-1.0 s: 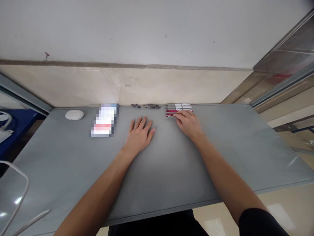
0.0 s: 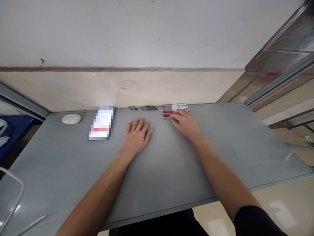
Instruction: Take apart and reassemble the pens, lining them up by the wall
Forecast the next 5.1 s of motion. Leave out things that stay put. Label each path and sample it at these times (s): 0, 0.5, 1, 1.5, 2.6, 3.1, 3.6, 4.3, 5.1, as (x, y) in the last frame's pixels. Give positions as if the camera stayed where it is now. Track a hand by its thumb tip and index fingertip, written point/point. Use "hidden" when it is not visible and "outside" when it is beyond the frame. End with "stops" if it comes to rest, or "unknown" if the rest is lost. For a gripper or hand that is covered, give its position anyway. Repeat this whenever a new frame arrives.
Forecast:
clear pen barrel with black clicker: (134, 109) (134, 109) (134, 109) hidden (145, 114) (147, 125) (148, 130) (149, 136) (151, 137)
dark gray pen grip section: (151, 109) (151, 109) (151, 109) (151, 109) (155, 111) (154, 116) (158, 116) (158, 120) (160, 121)
right hand: (173, 118)/(170, 117) (153, 136)/(150, 129) (152, 137)/(151, 128) (152, 137)/(150, 128) (153, 137)/(151, 128) (156, 127)/(153, 119) (159, 114)/(160, 112) (159, 117)/(159, 115) (160, 117)/(162, 116)

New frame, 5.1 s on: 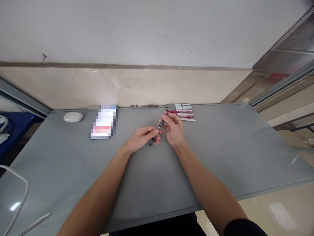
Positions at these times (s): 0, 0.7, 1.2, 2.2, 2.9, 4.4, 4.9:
left hand: (160, 130)/(160, 139) (160, 130)/(161, 138) (161, 131)/(160, 139) (161, 132)/(161, 132) (161, 132)/(160, 132) (160, 129)/(160, 139) (161, 131)/(160, 138)

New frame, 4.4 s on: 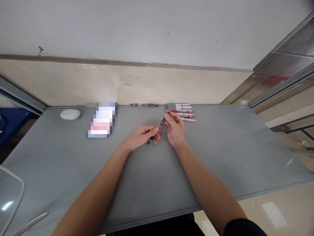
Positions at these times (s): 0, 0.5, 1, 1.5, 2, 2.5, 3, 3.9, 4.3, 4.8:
dark gray pen grip section: (164, 120) (164, 120) (164, 120) (164, 120) (164, 121) (167, 117) (170, 107) (158, 109) stops
black ink refill: hidden hidden hidden hidden hidden hidden (157, 123) (150, 121) stops
left hand: (160, 128)/(160, 139) (161, 130)/(160, 138) (160, 130)/(160, 131) (160, 129)/(160, 138) (161, 131)/(160, 138) (158, 129)/(162, 127) (155, 128)/(159, 129) (150, 127)/(153, 126) stops
right hand: (166, 115)/(168, 114) (166, 115)/(167, 115) (166, 115)/(168, 115) (166, 116)/(169, 115) (166, 116)/(168, 115) (170, 114)/(170, 110) (175, 98)/(175, 95) (155, 111)/(151, 112) (157, 111)/(152, 112) (158, 111)/(154, 111)

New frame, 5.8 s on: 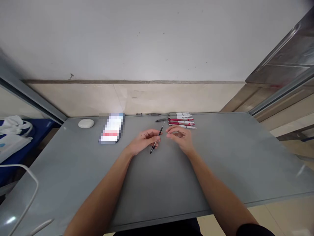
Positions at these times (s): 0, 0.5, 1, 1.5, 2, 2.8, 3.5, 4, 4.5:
clear pen barrel with black clicker: (155, 144) (155, 147) (157, 148) (157, 148) (152, 136) stops
black ink refill: (160, 132) (164, 136) (164, 137) (169, 134) (179, 132) (171, 137) (173, 136) (169, 136) (170, 138)
left hand: (159, 137)/(161, 135) (163, 143)/(163, 140) (164, 143)/(162, 147) (165, 146)/(165, 145) (152, 128)/(155, 129) (151, 127)/(156, 128) (155, 132)/(157, 129) (154, 131)/(155, 128) (154, 131)/(156, 127)
right hand: (166, 135)/(168, 134) (168, 133)/(170, 131) (168, 132)/(170, 131) (175, 126)/(177, 127) (184, 122)/(182, 123) (174, 128)/(172, 129) stops

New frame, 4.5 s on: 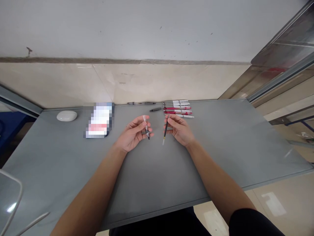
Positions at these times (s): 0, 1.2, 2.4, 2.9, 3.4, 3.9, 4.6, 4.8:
left hand: (147, 123)/(149, 118) (148, 126)/(145, 125) (147, 122)/(147, 118) (144, 120)/(145, 117) (145, 120)/(146, 117) (147, 122)/(148, 118) (148, 123)/(151, 119) (148, 124)/(152, 119)

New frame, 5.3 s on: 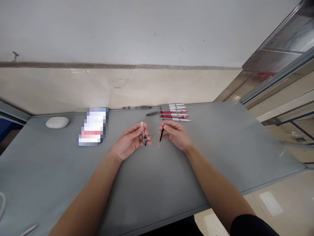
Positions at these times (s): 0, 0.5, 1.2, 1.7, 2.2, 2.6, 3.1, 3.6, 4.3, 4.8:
left hand: (144, 129)/(147, 127) (144, 128)/(147, 127) (146, 130)/(145, 127) (145, 127)/(145, 124) (145, 127)/(143, 124) (143, 125)/(140, 123) (143, 126)/(142, 123) (142, 126)/(144, 121) (143, 125)/(139, 124) (153, 133)/(149, 129)
right hand: (165, 126)/(162, 127) (164, 127)/(162, 130) (167, 121)/(165, 121) (167, 120)/(167, 120) (167, 120)/(166, 119) (166, 120)/(164, 119) (166, 121)/(164, 120) (166, 123)/(163, 122) (167, 120)/(168, 120) (161, 125)/(164, 124)

